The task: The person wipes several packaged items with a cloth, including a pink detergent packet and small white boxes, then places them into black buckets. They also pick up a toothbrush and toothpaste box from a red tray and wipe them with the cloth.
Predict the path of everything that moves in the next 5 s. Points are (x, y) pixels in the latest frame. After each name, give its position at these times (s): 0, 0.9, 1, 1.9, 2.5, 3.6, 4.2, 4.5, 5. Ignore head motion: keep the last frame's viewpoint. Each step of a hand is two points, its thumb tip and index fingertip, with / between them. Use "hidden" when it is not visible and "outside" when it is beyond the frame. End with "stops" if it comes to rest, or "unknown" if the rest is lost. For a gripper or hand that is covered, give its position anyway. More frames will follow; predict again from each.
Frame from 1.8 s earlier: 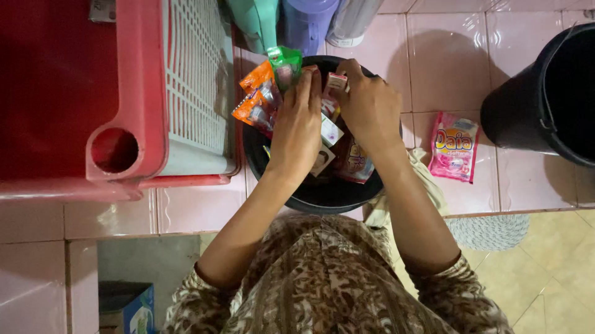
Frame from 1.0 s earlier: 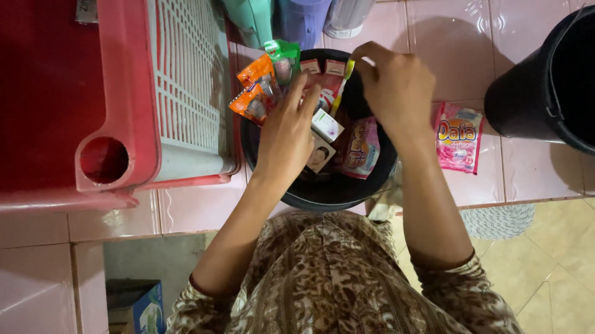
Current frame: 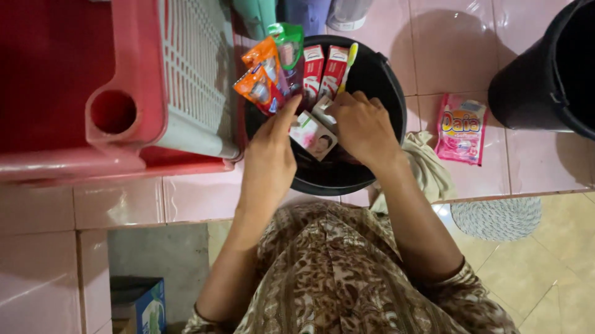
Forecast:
cream cloth: (423, 172) (423, 172) (423, 172) (423, 172) (423, 172) (423, 172) (458, 190) (433, 233) (463, 243)
white box with a woman's face: (313, 136) (297, 127) (297, 129) (309, 132) (316, 135) (340, 122) stops
small white box with purple mark: (324, 110) (338, 102) (338, 103) (336, 106) (326, 111) (359, 98) stops
left hand: (283, 135)/(294, 96) (287, 134)/(296, 99) (288, 135)/(297, 100) (289, 135)/(298, 101) (291, 140)/(302, 107) (312, 152)/(328, 123) (431, 223)/(431, 182) (402, 240)/(405, 211) (405, 207)/(413, 194)
right hand: (344, 120)/(333, 113) (312, 131)/(309, 125) (310, 130)/(310, 123) (308, 132)/(307, 127) (337, 106)/(319, 93) (460, 124)/(449, 110) (447, 200)/(455, 165) (455, 224)/(437, 211) (508, 249)/(500, 220)

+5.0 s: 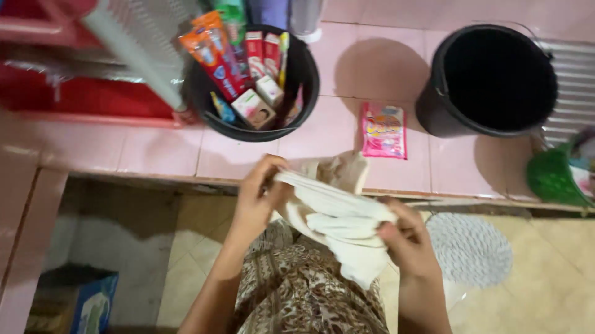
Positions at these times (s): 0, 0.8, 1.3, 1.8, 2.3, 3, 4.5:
pink Daia detergent packet: (384, 131) (403, 133) (390, 123) (365, 98) (346, 73) (382, 95) (340, 98)
cream cloth: (337, 219) (466, 169) (477, 118) (407, 87) (370, 118) (417, 81) (402, 123)
left hand: (282, 183)/(288, 171) (389, 144)/(379, 129) (355, 137)/(369, 133) (355, 121)/(362, 105) (316, 128)/(338, 137) (358, 131)/(384, 115) (314, 94)/(338, 83)
right hand: (384, 229)/(385, 206) (494, 172)/(503, 152) (471, 143)/(480, 129) (394, 104)/(404, 84) (369, 149)/(368, 131) (389, 109)/(411, 90) (400, 135)/(409, 112)

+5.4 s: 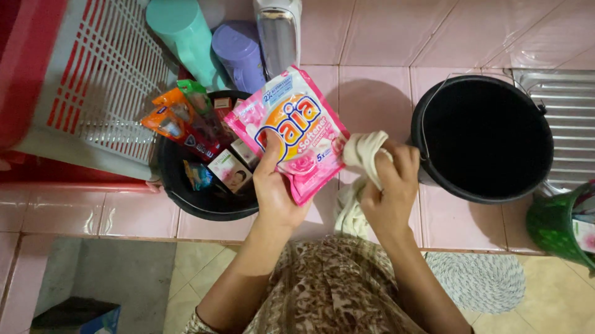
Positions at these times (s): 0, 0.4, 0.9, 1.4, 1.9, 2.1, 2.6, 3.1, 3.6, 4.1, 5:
pink Daia detergent packet: (289, 133) (276, 140) (316, 176) (328, 185) (328, 182) (302, 158) (298, 134) (299, 160) (294, 140) (282, 156) (275, 137)
cream cloth: (363, 162) (348, 162) (348, 142) (363, 136) (363, 138) (365, 177) (300, 181) (333, 161) (309, 184) (353, 156) (321, 174)
left hand: (266, 132)/(295, 113) (257, 142)/(285, 121) (305, 174)/(323, 166) (319, 181)/(337, 174) (317, 185)/(331, 176) (285, 157)/(309, 140) (243, 156)/(293, 138) (277, 156)/(302, 131) (267, 160)/(296, 150) (259, 161)/(281, 143) (236, 141)/(270, 118)
right hand: (369, 180)/(366, 161) (359, 179)/(356, 158) (348, 156)/(354, 132) (364, 144)/(368, 129) (364, 151)/(369, 135) (375, 162)/(364, 141) (314, 214)/(307, 189) (336, 183)/(338, 158) (328, 205)/(321, 198) (356, 163)/(363, 146) (334, 185)/(333, 174)

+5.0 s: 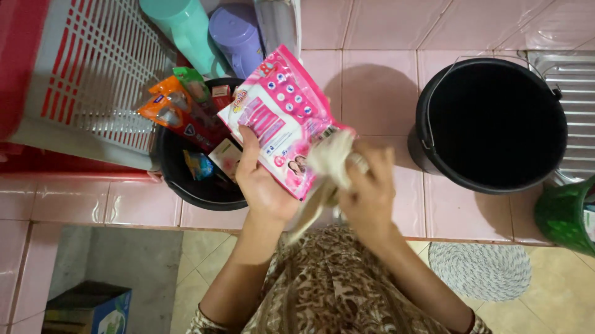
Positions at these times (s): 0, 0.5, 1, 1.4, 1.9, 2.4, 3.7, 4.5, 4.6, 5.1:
pink Daia detergent packet: (282, 123) (302, 149) (319, 170) (322, 193) (319, 171) (330, 180) (316, 154) (310, 132) (307, 136) (307, 139)
cream cloth: (330, 162) (339, 152) (341, 149) (324, 160) (362, 141) (364, 127) (368, 138) (295, 174) (297, 187) (298, 185)
left hand: (241, 128)/(277, 103) (281, 155)/(305, 134) (300, 166)/(322, 133) (314, 172)/(324, 154) (317, 170)/(312, 127) (326, 186)/(327, 149) (299, 164)/(316, 150) (237, 126)/(301, 96) (235, 125)/(296, 98) (264, 138)/(294, 107)
right hand: (343, 173)/(342, 162) (345, 169)/(343, 152) (347, 165)/(344, 153) (347, 176)/(344, 160) (378, 155)/(378, 138) (370, 147)/(362, 128) (373, 147)/(371, 122) (316, 185)/(293, 155) (322, 201)/(287, 178) (322, 202)/(291, 186)

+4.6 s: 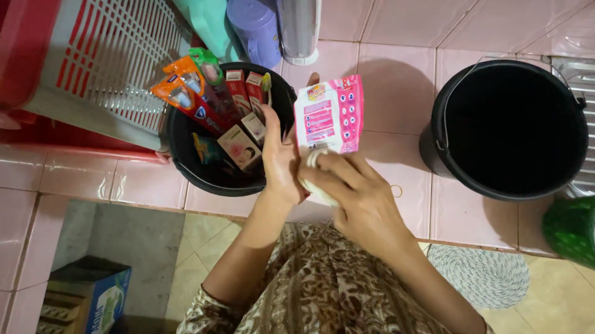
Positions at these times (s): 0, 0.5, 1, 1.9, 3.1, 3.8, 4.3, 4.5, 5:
pink Daia detergent packet: (328, 125) (329, 127) (312, 122) (331, 123) (344, 132) (318, 129) (318, 116) (335, 153) (353, 127)
cream cloth: (316, 176) (315, 174) (362, 159) (331, 163) (390, 193) (394, 141) (329, 168) (370, 118) (338, 142)
left hand: (257, 109)/(319, 86) (286, 123)/(317, 94) (291, 111)/(335, 96) (307, 129)/(338, 126) (300, 117)/(313, 87) (288, 133)/(321, 116) (281, 123)/(327, 112) (320, 145)/(356, 148) (297, 151)/(356, 148)
right hand: (339, 192)/(307, 166) (339, 193)/(309, 174) (348, 179)/(346, 160) (332, 184)/(321, 165) (373, 181)/(384, 147) (398, 154)/(390, 117) (349, 190)/(321, 170) (374, 142)/(366, 110) (341, 170)/(331, 147)

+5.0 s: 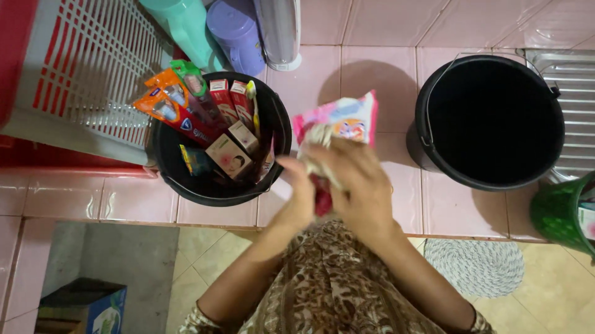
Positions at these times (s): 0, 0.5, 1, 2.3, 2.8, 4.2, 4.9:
pink Daia detergent packet: (337, 132) (316, 135) (324, 164) (295, 115) (303, 112) (560, 156) (430, 160)
cream cloth: (318, 148) (328, 161) (356, 116) (362, 149) (354, 168) (422, 196) (422, 196)
black bucket with wire handle: (487, 122) (487, 122) (487, 122) (487, 122) (487, 122) (491, 128) (428, 166)
left hand: (282, 158)/(342, 152) (284, 143)/(314, 126) (313, 160)/(338, 148) (262, 115)/(299, 94) (271, 115)/(301, 94) (457, 191)/(463, 167) (427, 203)/(414, 194)
right hand: (324, 176)/(311, 154) (336, 182)/(318, 164) (356, 139)/(349, 109) (371, 163)/(347, 137) (353, 185)/(352, 165) outside (447, 150)/(449, 147)

